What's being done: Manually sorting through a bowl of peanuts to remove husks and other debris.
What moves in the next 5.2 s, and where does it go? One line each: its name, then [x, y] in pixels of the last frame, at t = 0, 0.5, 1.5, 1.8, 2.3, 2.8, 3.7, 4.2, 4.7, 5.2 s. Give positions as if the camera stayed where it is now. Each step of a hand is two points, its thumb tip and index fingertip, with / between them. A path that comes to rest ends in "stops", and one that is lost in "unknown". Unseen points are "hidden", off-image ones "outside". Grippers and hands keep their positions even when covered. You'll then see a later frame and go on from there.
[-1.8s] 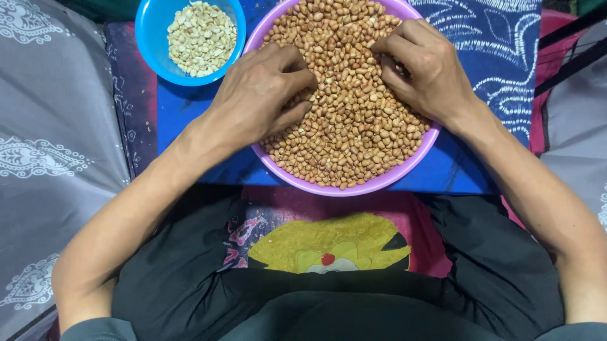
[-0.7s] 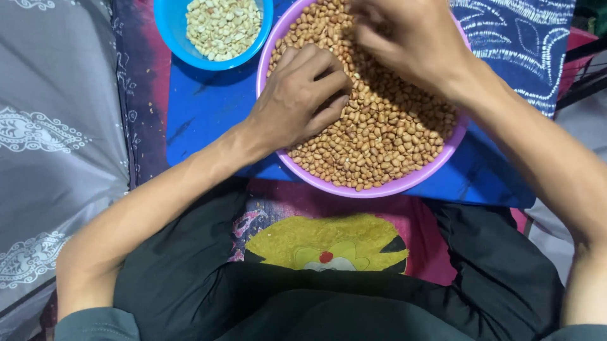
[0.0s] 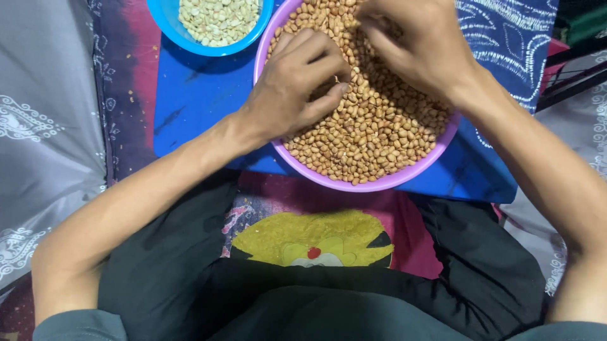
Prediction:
left hand: [343, 82]/[342, 79] [255, 17]/[249, 13] [362, 74]/[363, 69] [354, 58]/[353, 51] [220, 6]/outside [277, 18]/[287, 3] [334, 40]/[331, 35] outside [348, 67]/[350, 19] [339, 61]/[343, 19]
right hand: [365, 26]/[360, 19] [419, 71]/[415, 63] [417, 68]/[414, 59] [415, 68]/[414, 60] [412, 69]/[409, 60] [411, 69]/[409, 61] [413, 67]/[409, 60] [412, 66]/[409, 60] [427, 19]/[417, 5] [398, 25]/[365, 40]

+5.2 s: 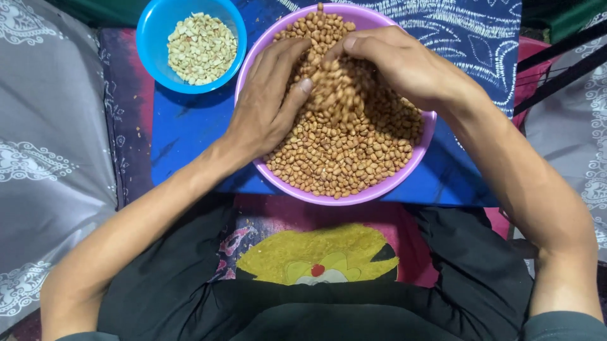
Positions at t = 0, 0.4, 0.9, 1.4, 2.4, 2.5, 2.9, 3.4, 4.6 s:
left hand: [305, 81]/[306, 42] [299, 79]/[310, 49] [314, 99]/[305, 91] [307, 86]/[305, 50] [321, 107]/[317, 55] [316, 102]/[315, 54] [334, 150]/[349, 119] [334, 123]/[338, 92] [347, 135]/[325, 115]
right hand: [354, 44]/[330, 59] [382, 68]/[357, 61] [355, 67]/[352, 64] [326, 41]/[318, 54] [360, 152]/[352, 86] [352, 125]/[351, 78] [391, 94]/[386, 80] [418, 86]/[413, 73] [281, 39]/[280, 36]

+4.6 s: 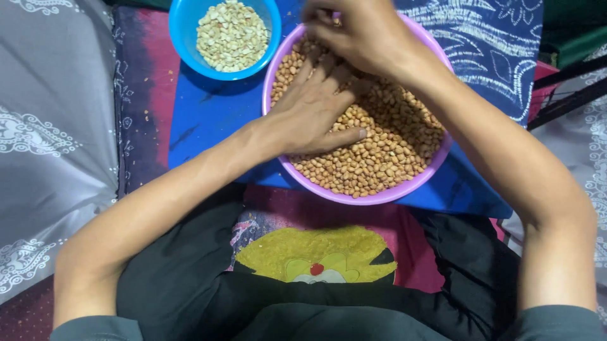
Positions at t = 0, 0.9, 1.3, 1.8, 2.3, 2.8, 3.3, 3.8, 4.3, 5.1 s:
left hand: [364, 129]/[342, 108] [355, 109]/[362, 82] [359, 110]/[368, 85] [358, 109]/[362, 86] [356, 108]/[361, 87] [356, 109]/[361, 85] [356, 111]/[362, 86] [346, 117]/[328, 108] [356, 133]/[327, 119] [362, 146]/[383, 92]
right hand: [312, 26]/[311, 23] [417, 88]/[409, 75] [409, 95]/[410, 87] [401, 94]/[401, 86] [422, 77]/[412, 71] [403, 93]/[403, 90] [410, 88]/[410, 83] [279, 31]/[279, 23] [303, 36]/[308, 35] [412, 158]/[411, 150]

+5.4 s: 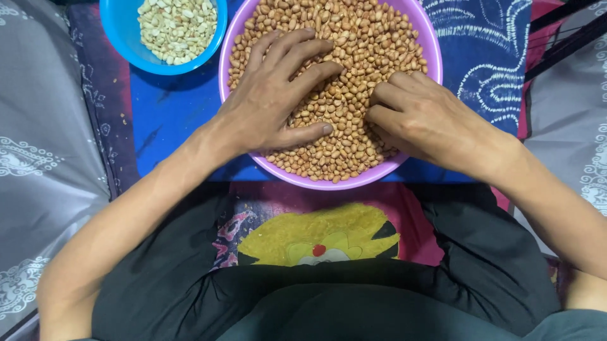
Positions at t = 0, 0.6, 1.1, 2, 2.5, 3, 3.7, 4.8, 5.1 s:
left hand: [328, 124]/[337, 66] [331, 121]/[342, 66] [328, 119]/[339, 58] [325, 105]/[336, 94] [325, 106]/[335, 102] [315, 75]/[313, 70] [186, 5]/outside [276, 118]/[274, 109] [277, 118]/[274, 108]
right hand: [381, 128]/[379, 120] [424, 116]/[421, 86] [372, 94]/[359, 67] [376, 59]/[373, 52] [370, 40]/[369, 35] [371, 42]/[368, 36] [364, 44]/[361, 41] stops

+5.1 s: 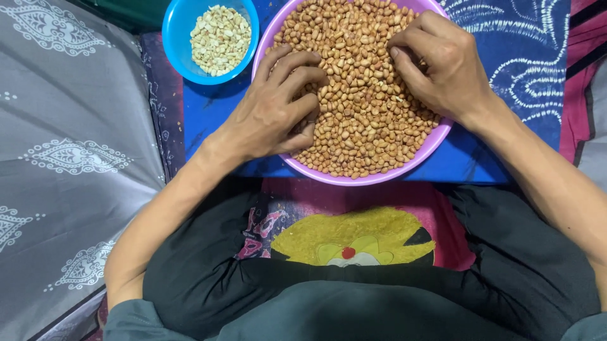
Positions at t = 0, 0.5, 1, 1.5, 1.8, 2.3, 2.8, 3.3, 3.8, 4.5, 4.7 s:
left hand: [311, 120]/[308, 111] [243, 38]/[238, 27] [257, 42]/[261, 25] [356, 136]/[368, 85] [352, 135]/[367, 87] [353, 136]/[366, 89] [360, 91]/[359, 69] [342, 82]/[344, 74] [220, 26]/[218, 23] [359, 61]/[358, 56] [354, 57]/[359, 44]
right hand: [396, 48]/[394, 46] [400, 51]/[399, 47] [402, 51]/[400, 46] [399, 93]/[413, 93] [410, 109]/[407, 99] [412, 102]/[414, 97] [373, 80]/[377, 77] [355, 83]/[357, 76] [397, 60]/[396, 53] stops

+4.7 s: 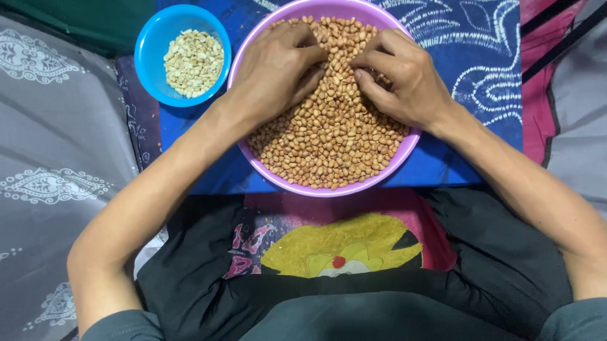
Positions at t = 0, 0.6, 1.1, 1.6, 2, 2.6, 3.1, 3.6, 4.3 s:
left hand: [316, 68]/[320, 56] [311, 56]/[315, 46] [319, 65]/[322, 55] [328, 61]/[329, 55] [196, 35]/[192, 25] [285, 69]/[287, 58] [299, 61]/[299, 51] [296, 61]/[295, 53] [193, 57]/[192, 48]

